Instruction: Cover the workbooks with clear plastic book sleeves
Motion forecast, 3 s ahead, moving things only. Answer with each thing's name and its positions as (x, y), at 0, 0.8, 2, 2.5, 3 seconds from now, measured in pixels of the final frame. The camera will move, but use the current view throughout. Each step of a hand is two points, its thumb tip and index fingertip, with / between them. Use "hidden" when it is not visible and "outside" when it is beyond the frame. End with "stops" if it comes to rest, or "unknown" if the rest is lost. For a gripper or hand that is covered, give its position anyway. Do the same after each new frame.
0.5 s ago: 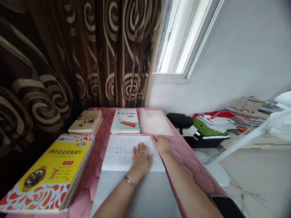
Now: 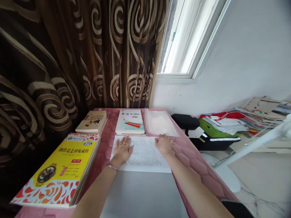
white and teal calligraphy workbook in clear sleeve: (141, 170) (141, 171) (138, 171) (142, 174) (151, 175)
right hand: (156, 137)/(158, 138) (152, 145)/(155, 139) (140, 140)/(141, 138) (150, 145)/(151, 144) (184, 160)/(182, 161)

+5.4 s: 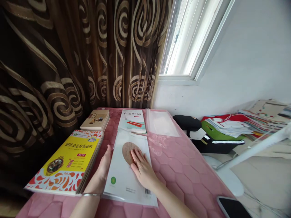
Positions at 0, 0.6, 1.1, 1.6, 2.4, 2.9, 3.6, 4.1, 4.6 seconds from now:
white and teal calligraphy workbook in clear sleeve: (130, 165) (130, 167) (130, 165) (131, 164) (137, 166) (138, 166) (137, 167) (137, 182) (138, 184)

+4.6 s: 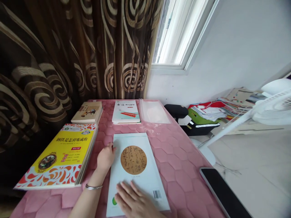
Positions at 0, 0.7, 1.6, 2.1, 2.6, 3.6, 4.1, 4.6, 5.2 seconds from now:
white and teal calligraphy workbook in clear sleeve: (135, 168) (131, 152) (130, 153) (130, 152) (133, 156) (136, 153) (139, 150) stops
left hand: (114, 148)/(112, 146) (117, 148)/(112, 143) (113, 152)/(107, 151) (118, 147)/(118, 148) (151, 154)/(150, 150) (116, 143)/(118, 138) (118, 139)/(116, 135) (139, 133)/(134, 127) (133, 155)/(131, 143)
right hand: (121, 211)/(115, 195) (120, 195)/(116, 170) (134, 170)/(135, 155) (124, 158)/(125, 145) unknown

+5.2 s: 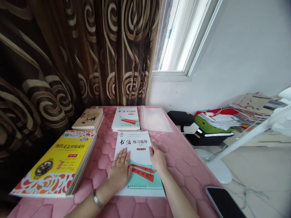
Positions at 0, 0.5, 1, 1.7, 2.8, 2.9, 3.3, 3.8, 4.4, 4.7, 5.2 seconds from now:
left hand: (130, 165)/(129, 152) (129, 189)/(130, 171) (128, 188)/(130, 171) (129, 189)/(129, 171) (116, 197)/(122, 176) (111, 198)/(117, 177) (127, 199)/(133, 185) (118, 193)/(121, 186) (109, 193)/(115, 185) (109, 193)/(114, 184) (120, 197)/(123, 187)
right hand: (151, 148)/(149, 142) (142, 157)/(143, 146) (140, 175)/(142, 161) (148, 146)/(150, 141) (139, 200)/(137, 192) (142, 198)/(139, 190) (134, 197)/(134, 189) (142, 194)/(140, 188) (165, 193)/(158, 185) (164, 195)/(158, 186) (161, 195)/(157, 187)

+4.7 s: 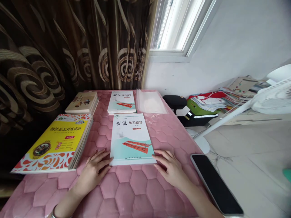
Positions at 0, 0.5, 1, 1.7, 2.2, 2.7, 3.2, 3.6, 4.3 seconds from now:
white and teal calligraphy workbook in clear sleeve: (131, 137) (131, 137) (131, 137) (131, 137) (123, 147) (122, 153) (131, 134) (131, 129) (128, 129)
left hand: (109, 166)/(113, 159) (118, 168)/(120, 160) (126, 164)/(129, 159) (111, 156)/(114, 153) (94, 155)/(99, 152) (91, 152)/(98, 149) (111, 119)/(112, 116) (118, 121)/(120, 118) (125, 145)/(127, 140)
right hand: (157, 163)/(152, 157) (154, 163)/(151, 158) (136, 164)/(137, 159) (154, 162)/(148, 157) (145, 136)/(143, 136) (146, 128)/(146, 128) (153, 135)/(156, 139) (151, 134)/(154, 140) (130, 145)/(132, 142)

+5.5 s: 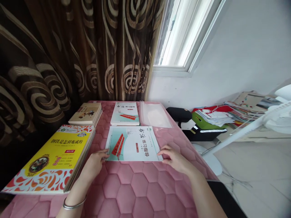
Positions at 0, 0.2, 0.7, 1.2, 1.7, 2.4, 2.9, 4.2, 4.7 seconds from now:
white and teal calligraphy workbook in clear sleeve: (133, 143) (133, 143) (133, 143) (132, 143) (132, 143) (132, 143) (129, 166) (132, 138) (133, 138)
left hand: (101, 161)/(110, 157) (107, 161)/(114, 157) (125, 159)/(130, 159) (102, 160)/(114, 155) (99, 163)/(114, 156) (134, 160)/(141, 154) (110, 185)/(122, 182) (115, 143)/(119, 136) (120, 152)/(125, 149)
right hand: (164, 161)/(158, 156) (158, 160)/(155, 157) (134, 161)/(135, 156) (159, 160)/(154, 154) (163, 161)/(155, 154) (157, 149)/(155, 151) (153, 149)/(151, 150) (150, 146)/(149, 139) (150, 147)/(148, 143)

